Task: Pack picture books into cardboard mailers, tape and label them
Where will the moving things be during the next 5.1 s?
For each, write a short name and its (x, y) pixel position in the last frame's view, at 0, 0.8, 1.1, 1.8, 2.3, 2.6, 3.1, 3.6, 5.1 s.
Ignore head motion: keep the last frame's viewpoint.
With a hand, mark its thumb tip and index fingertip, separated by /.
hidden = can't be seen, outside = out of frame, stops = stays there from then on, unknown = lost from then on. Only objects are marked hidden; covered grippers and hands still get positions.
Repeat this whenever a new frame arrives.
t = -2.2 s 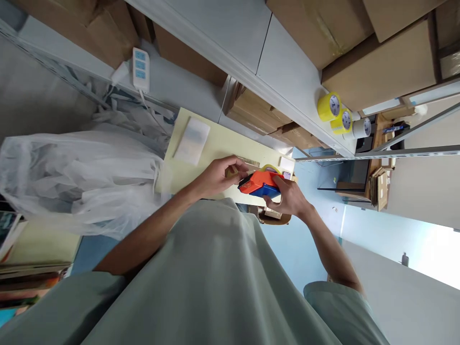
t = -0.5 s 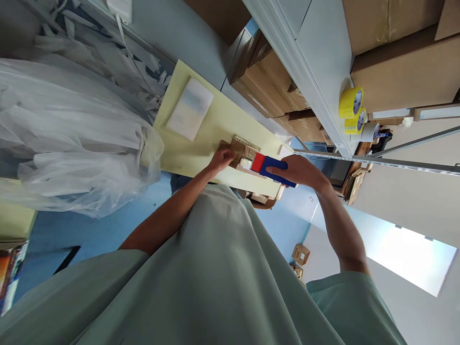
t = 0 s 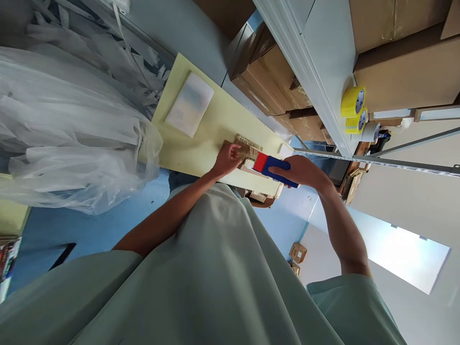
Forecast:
red and blue tape dispenser: (275, 170) (277, 171) (281, 174) (264, 171) (269, 174) (289, 183) (273, 180) (269, 180) (299, 139)
small cardboard mailer box: (247, 155) (249, 157) (256, 160) (266, 161) (266, 163) (268, 167) (259, 163) (255, 163) (267, 172)
left hand: (239, 160)/(240, 149) (244, 165)/(249, 157) (242, 165)/(248, 157) (242, 158)/(238, 153) (240, 153)/(240, 153) (244, 154)/(243, 154) (235, 150)/(233, 151) (232, 149)/(228, 150) (294, 140)/(295, 131)
right hand: (267, 169)/(285, 180) (270, 171)/(287, 179) (274, 174)/(289, 182) (267, 170)/(265, 166) (272, 173)/(271, 175) (289, 184)/(294, 190) (275, 181)/(277, 184) (273, 182)/(271, 183) (303, 148)/(303, 146)

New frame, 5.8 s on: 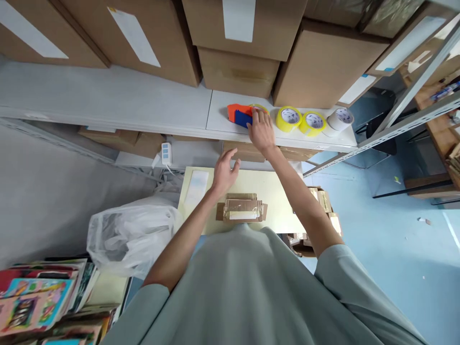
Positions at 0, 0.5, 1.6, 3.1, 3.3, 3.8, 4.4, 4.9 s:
small cardboard mailer box: (241, 209) (244, 207) (250, 191) (248, 192) stops
left hand: (237, 162)/(238, 150) (226, 213)/(222, 209) (229, 206)/(230, 203) (230, 200)/(217, 190) (237, 195)/(236, 190) (238, 206)/(237, 207) (235, 208)/(234, 204) (233, 203)/(232, 200)
right hand: (246, 122)/(250, 111) (260, 212)/(264, 205) (269, 202)/(267, 198) (266, 198)/(266, 197) (266, 192)/(265, 188) (260, 175)/(261, 177) (269, 184)/(271, 187) (259, 190)/(262, 190)

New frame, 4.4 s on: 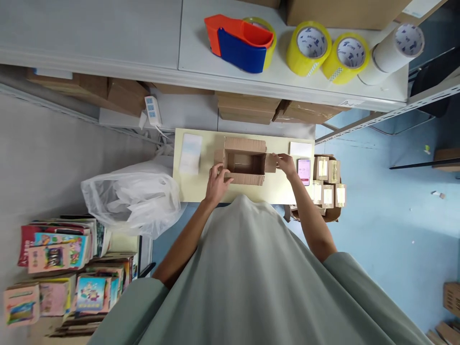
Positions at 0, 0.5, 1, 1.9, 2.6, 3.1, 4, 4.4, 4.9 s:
book wrapped in white foam: (190, 154) (190, 154) (190, 153) (201, 146) (244, 139) (237, 155) (259, 130) (237, 154) (238, 165)
left hand: (231, 178)/(229, 174) (228, 173)/(227, 169) (192, 157)/(184, 153) (190, 155)/(187, 153) (227, 162)/(223, 151) (220, 164)/(219, 156) (264, 171)/(267, 162) (269, 187)/(273, 182) (213, 169)/(214, 163)
right hand: (271, 152)/(273, 156) (259, 159)/(262, 159) (261, 163)/(267, 164) (238, 164)/(239, 160) (259, 150)/(255, 145) (254, 155)/(245, 150) (280, 143)/(273, 135) (255, 156)/(246, 152) (251, 163)/(245, 161)

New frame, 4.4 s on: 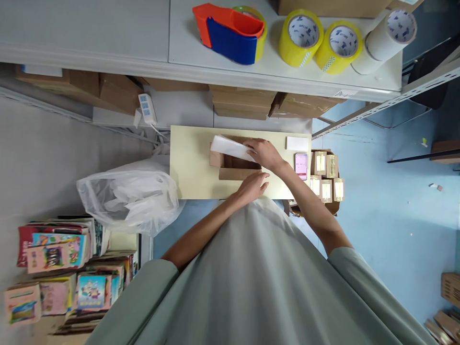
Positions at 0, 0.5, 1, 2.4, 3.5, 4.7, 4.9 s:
small cardboard mailer box: (237, 163) (240, 161) (240, 159) (241, 154) (241, 163) (238, 166) (238, 166)
book wrapped in white foam: (232, 149) (234, 161) (240, 157) (240, 157) hidden hidden hidden
left hand: (266, 182)/(270, 176) (210, 165)/(210, 159) (211, 159)/(209, 152) (227, 164)/(222, 149) (224, 163)/(223, 157) (175, 54)/(192, 50) (158, 66)/(178, 61)
right hand: (251, 151)/(242, 147) (248, 158)/(241, 156) (259, 152)/(256, 151) (260, 155)/(263, 149) (259, 162)/(259, 159) (219, 40)/(240, 22) (215, 41)/(240, 27)

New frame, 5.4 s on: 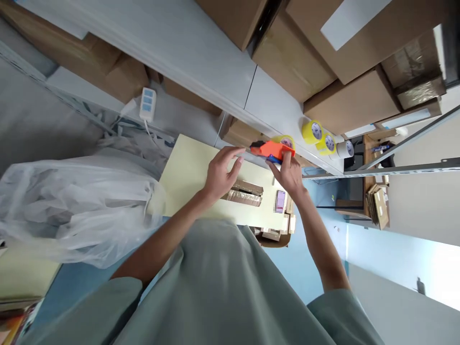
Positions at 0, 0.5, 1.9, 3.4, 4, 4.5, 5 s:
red and blue tape dispenser: (275, 150) (262, 194) (261, 205) (256, 195) (268, 198) (259, 199) (255, 198)
left hand: (243, 158)/(248, 152) (230, 193)/(235, 179) (226, 192)/(225, 197) (231, 197)/(235, 183) (235, 199)/(238, 186) (232, 199)/(233, 187) (238, 191)/(232, 194)
right hand: (266, 161)/(277, 152) (256, 205)/(259, 197) (252, 205)/(266, 205) (243, 193)/(260, 195) (260, 197)/(275, 200) (259, 199)/(265, 198) (258, 197)/(259, 196)

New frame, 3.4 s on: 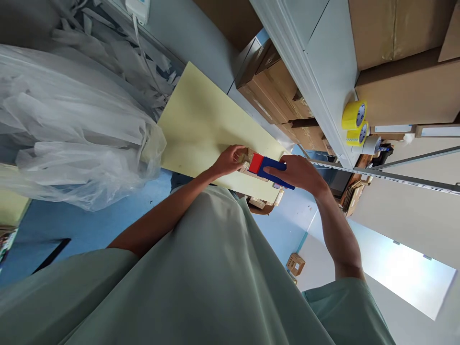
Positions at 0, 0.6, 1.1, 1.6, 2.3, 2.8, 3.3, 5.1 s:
red and blue tape dispenser: (271, 171) (280, 176) (269, 174) (267, 172) (285, 183) (293, 186) (285, 184) (278, 176)
left hand: (239, 164)/(245, 150) (241, 167)/(248, 155) (239, 166)/(241, 154) (247, 160)/(239, 161) (244, 155)/(238, 161) (244, 154)/(239, 162) (242, 154)/(239, 164) (246, 157)/(241, 165)
right hand: (263, 167)/(279, 173) (274, 174)/(287, 180) (267, 174)/(270, 174) (267, 171)/(265, 169) (284, 183)/(285, 186) (292, 188)/(291, 190) (284, 185)/(282, 185) (279, 172)/(270, 179)

